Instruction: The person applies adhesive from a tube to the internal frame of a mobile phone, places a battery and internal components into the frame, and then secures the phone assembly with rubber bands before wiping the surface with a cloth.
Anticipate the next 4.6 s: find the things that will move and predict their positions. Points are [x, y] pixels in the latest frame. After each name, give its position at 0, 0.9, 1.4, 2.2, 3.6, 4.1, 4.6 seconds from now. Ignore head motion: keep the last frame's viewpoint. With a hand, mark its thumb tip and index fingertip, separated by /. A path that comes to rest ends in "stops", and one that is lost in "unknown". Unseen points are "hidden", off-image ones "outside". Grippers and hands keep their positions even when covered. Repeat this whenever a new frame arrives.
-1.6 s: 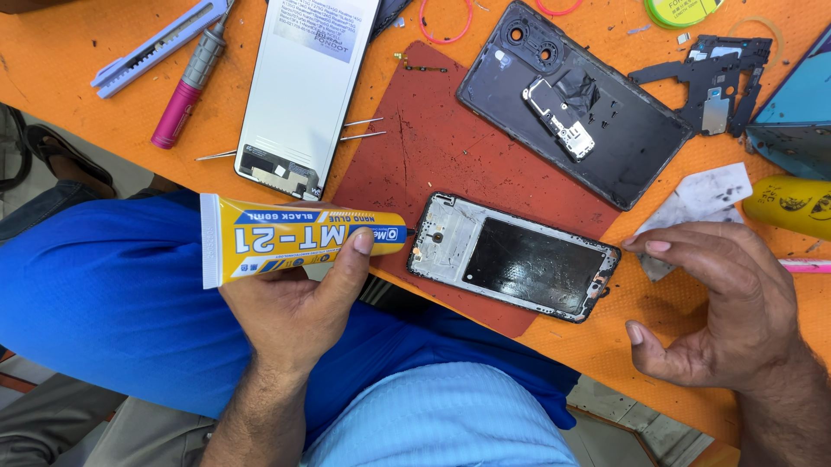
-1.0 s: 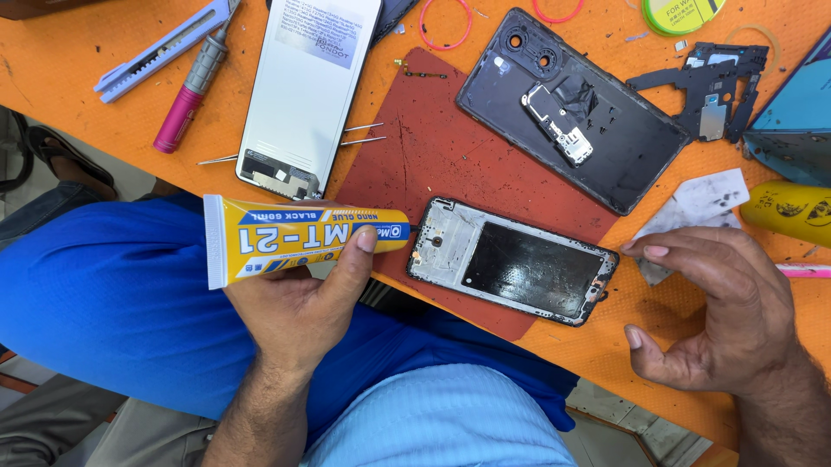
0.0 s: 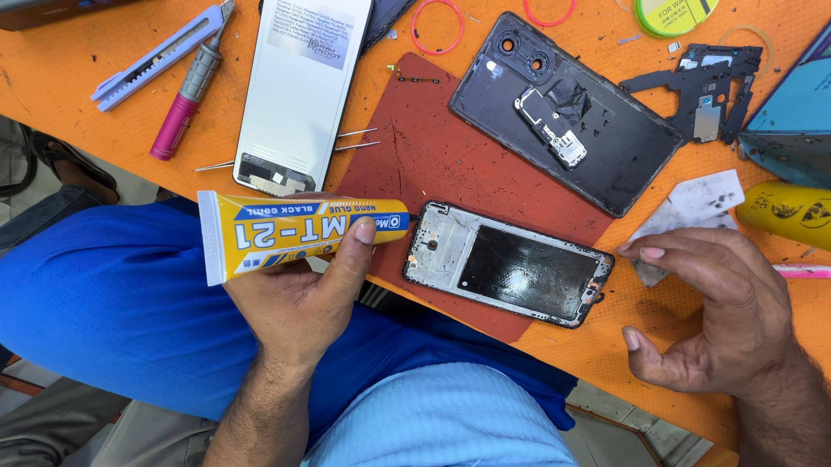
yellow MT-21 glue tube: [305, 231] [304, 223] [282, 232] [570, 441] outside stops
left hand: [360, 227]/[328, 204] [361, 218]/[328, 195] [345, 232]/[311, 198] [505, 435]/[494, 291] [371, 27]/outside [337, 229]/[302, 216] [473, 323]/[474, 283]
right hand: [614, 319]/[659, 252] [615, 320]/[659, 255] [613, 312]/[661, 260] [579, 446]/[637, 385] [499, 310]/[489, 275] [779, 317]/[792, 337] [675, 333]/[764, 300]

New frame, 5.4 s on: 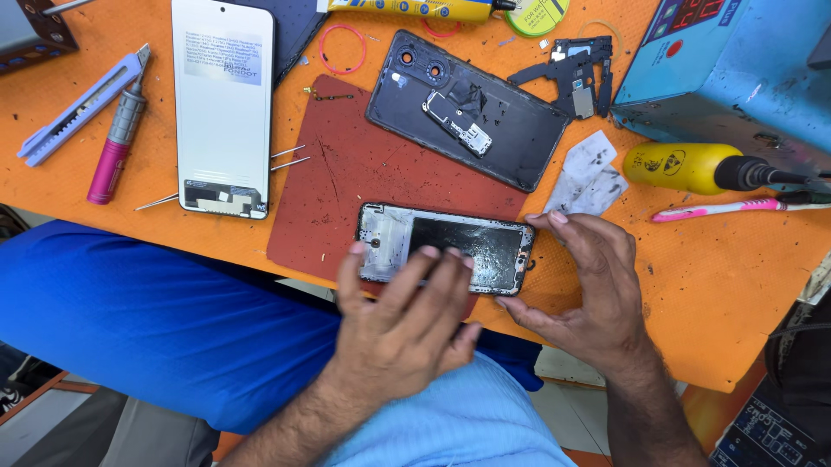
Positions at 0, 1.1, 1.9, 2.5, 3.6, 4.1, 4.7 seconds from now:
phone frame with battery: [444, 249] [462, 286] [474, 292] [519, 267] [534, 261] [541, 254] [530, 235]
replacement phone screen: [223, 108] [223, 108] [223, 108] [223, 108] [219, 106] [70, 100] [274, 265]
left hand: [472, 316]/[458, 259] [425, 320]/[484, 219] [484, 396]/[542, 395] [110, 129]/[114, 114] [216, 158]/[288, 129] [185, 197]/[242, 116] [311, 290]/[290, 159]
right hand: [501, 300]/[553, 216] [547, 404]/[629, 218] [547, 326]/[429, 275] [576, 261]/[476, 202] [601, 259]/[486, 198] [619, 256]/[492, 187] [581, 276]/[512, 167]

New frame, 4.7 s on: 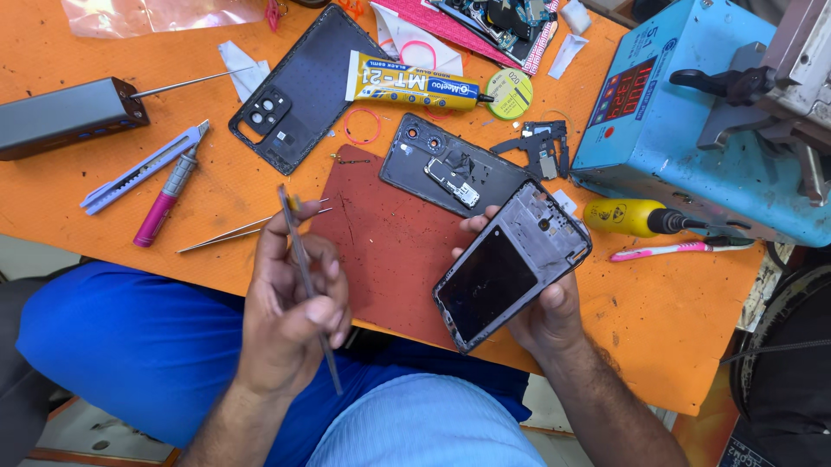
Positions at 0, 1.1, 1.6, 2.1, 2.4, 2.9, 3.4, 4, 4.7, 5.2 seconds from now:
phone frame with battery: [512, 266] [545, 256] [544, 256] [550, 256] [505, 282] [506, 282] [506, 283] [504, 284] [503, 282] [503, 276]
replacement phone screen: [309, 285] [488, 276] [491, 276] [499, 278] [502, 280] [503, 280] [503, 281] [502, 283] [502, 281] [502, 275]
left hand: [336, 309]/[313, 204] [496, 339]/[466, 255] [500, 339]/[469, 256] [502, 340]/[479, 254] [502, 348]/[492, 262] [502, 350]/[493, 263] [502, 351]/[494, 262] [501, 354]/[495, 265] [502, 355]/[497, 265] [502, 345]/[499, 262]
right hand: [555, 293]/[493, 212] [546, 319]/[514, 238] [545, 317]/[514, 242] [542, 323]/[509, 226] [543, 329]/[507, 223] [546, 335]/[508, 225] [546, 334]/[508, 226] [547, 336]/[506, 226] [546, 335]/[504, 225] [543, 327]/[504, 221]

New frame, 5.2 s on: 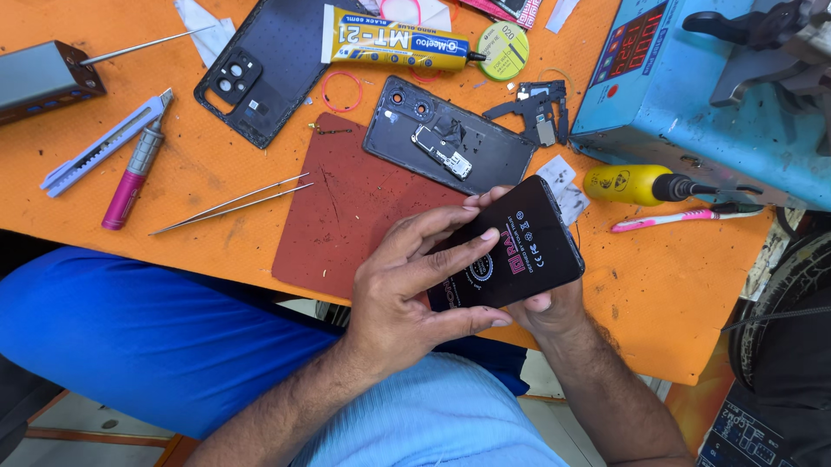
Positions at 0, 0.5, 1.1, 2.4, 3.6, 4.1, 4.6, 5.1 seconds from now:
phone frame with battery: [500, 253] [500, 254] [518, 284] [571, 308] [499, 262] [536, 384] [544, 398] [545, 405]
replacement phone screen: [499, 252] [498, 253] [518, 281] [576, 310] hidden hidden hidden hidden
left hand: [500, 326]/[495, 238] [500, 321]/[494, 234] [517, 325]/[506, 278] [501, 379]/[465, 328] [509, 390]/[515, 372] [513, 331]/[516, 323] [515, 343]/[549, 328] [503, 369]/[541, 343]
right hand: [542, 305]/[500, 194] [540, 304]/[505, 192] [524, 304]/[521, 279] [632, 286]/[625, 258] [539, 280]/[494, 260] [514, 368]/[489, 346] [523, 387]/[500, 351] [513, 398]/[503, 380]

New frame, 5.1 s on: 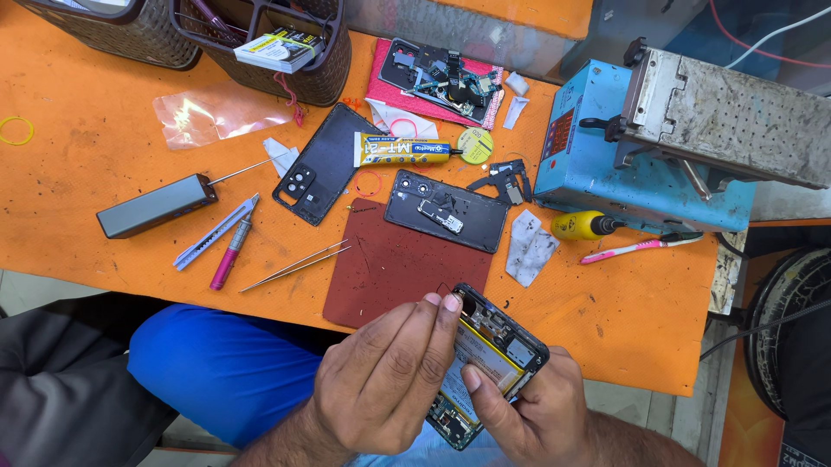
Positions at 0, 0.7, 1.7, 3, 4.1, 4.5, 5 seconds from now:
phone frame with battery: [479, 363] [482, 369] [485, 353] [488, 356] [452, 299] [463, 302] [456, 353]
left hand: [436, 327]/[446, 300] [447, 353]/[417, 306] [482, 378]/[463, 360] [486, 379]/[467, 361] [443, 299]/[436, 303] [402, 293]/[391, 267] [437, 363]/[476, 250]
right hand: [472, 376]/[467, 366] [489, 373]/[465, 354] [511, 342]/[501, 324] [513, 344]/[506, 329] [487, 319]/[468, 287] [486, 301]/[469, 282] [473, 352]/[462, 335]

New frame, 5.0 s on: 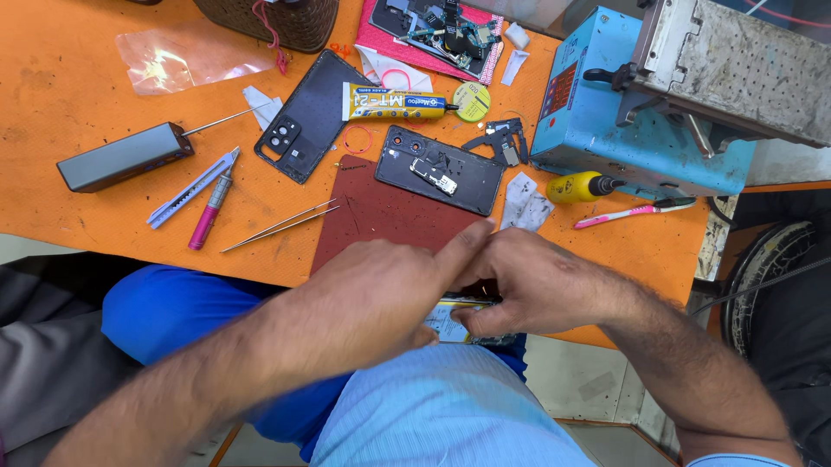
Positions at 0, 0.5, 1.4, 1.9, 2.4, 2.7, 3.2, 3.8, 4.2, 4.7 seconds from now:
phone frame with battery: [454, 319] [458, 277] [461, 276] [457, 266] [436, 249] [469, 294] [454, 354] [421, 301] [414, 263] [414, 261]
replacement phone screen: hidden hidden hidden hidden hidden hidden hidden [420, 303] [411, 263] [412, 261]
left hand: [435, 330]/[478, 211] [446, 310]/[442, 284] [453, 297]/[443, 265] [452, 295]/[442, 265] [451, 283]/[432, 264] [439, 331]/[425, 262] [427, 351]/[432, 347] [418, 320]/[418, 294] [420, 259]/[416, 246] [423, 252]/[416, 241]
right hand: [471, 319]/[459, 301] [581, 213]/[540, 189] [500, 282]/[499, 261] [499, 264]/[491, 245] [462, 265]/[450, 254] [495, 282]/[467, 278] [482, 328]/[448, 301] [453, 295]/[437, 294] [449, 258]/[441, 254] [446, 255]/[441, 254]

